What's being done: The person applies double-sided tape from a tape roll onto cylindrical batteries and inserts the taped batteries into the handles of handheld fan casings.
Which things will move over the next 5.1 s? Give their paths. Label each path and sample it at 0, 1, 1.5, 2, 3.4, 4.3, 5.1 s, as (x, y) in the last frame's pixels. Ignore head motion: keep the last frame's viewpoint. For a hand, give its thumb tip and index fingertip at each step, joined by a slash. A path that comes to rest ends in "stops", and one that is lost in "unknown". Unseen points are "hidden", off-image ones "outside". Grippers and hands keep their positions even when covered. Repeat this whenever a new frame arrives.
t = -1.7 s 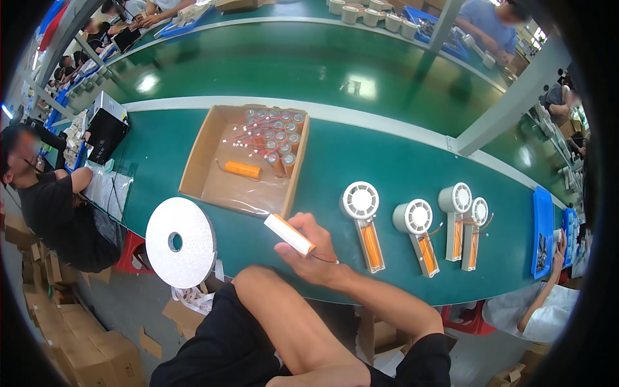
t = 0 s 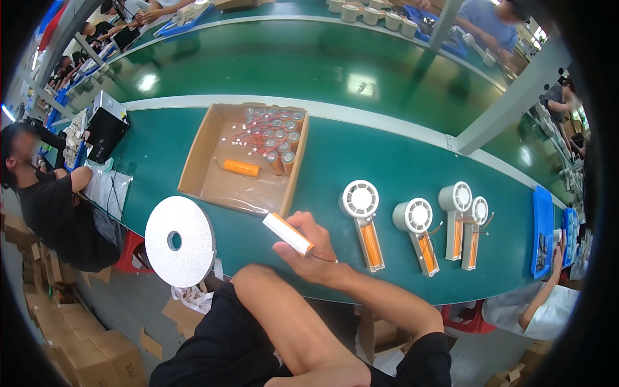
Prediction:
right hand: (268, 248)/(284, 225) (268, 246)/(284, 225) (270, 251)/(283, 230) (274, 253)/(285, 228) (277, 249)/(295, 223) (271, 250)/(290, 218) (268, 250)/(285, 211)

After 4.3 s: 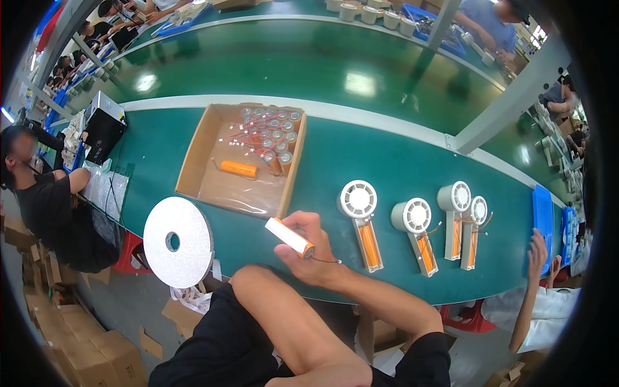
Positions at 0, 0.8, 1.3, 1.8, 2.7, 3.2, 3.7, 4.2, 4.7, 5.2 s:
orange battery with white tape: (290, 237) (288, 236) (291, 233) (297, 231) (301, 226) (287, 210) (282, 197) (284, 193) (286, 190) (271, 183)
right hand: (268, 250)/(288, 218) (265, 251)/(283, 212) (269, 242)/(286, 210) (272, 238)/(292, 207) (279, 226)/(305, 204) (270, 209)/(296, 193) (270, 196)/(290, 183) (267, 191)/(280, 180) (274, 186)/(291, 178) (258, 184)/(281, 168)

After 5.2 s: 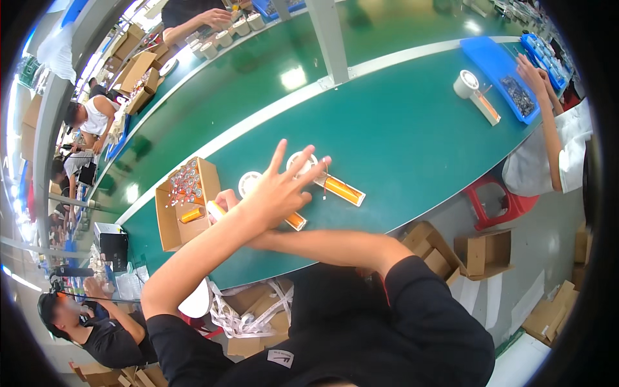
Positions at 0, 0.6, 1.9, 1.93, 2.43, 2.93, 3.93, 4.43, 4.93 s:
orange battery with white tape: (216, 211) hidden (219, 211) (218, 211) (225, 203) (233, 207) (246, 195) (254, 168) (263, 141)
white fan casing with battery: (322, 180) (337, 176) (451, 104) stops
left hand: (289, 202)/(295, 201) (300, 192)/(303, 180) (445, 152)/(452, 130) (441, 159)/(448, 137) unknown
right hand: (208, 217)/(216, 198) (212, 218)/(211, 207) (209, 211)/(217, 199) (210, 211)/(218, 199) (226, 201)/(235, 189) (228, 207)/(238, 193) (236, 202)/(244, 187) (234, 201)/(244, 188) (248, 145)/(260, 137)

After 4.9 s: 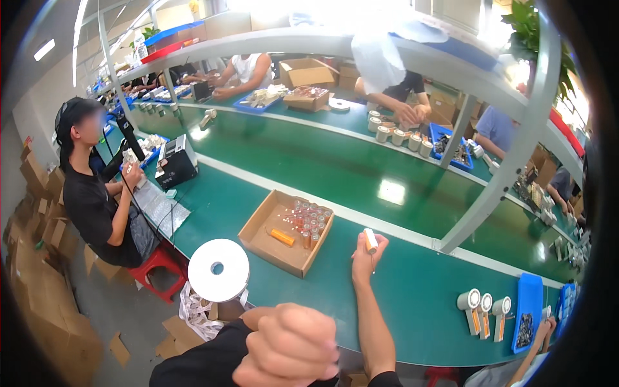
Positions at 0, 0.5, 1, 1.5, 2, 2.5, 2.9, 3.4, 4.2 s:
left hand: outside (271, 289)/(317, 292) (295, 255)/(334, 321) (309, 258)/(348, 306) (297, 269)/(337, 320) (310, 271)/(350, 323) (302, 274)/(346, 328) (306, 274)/(348, 325) (306, 282)/(346, 331)

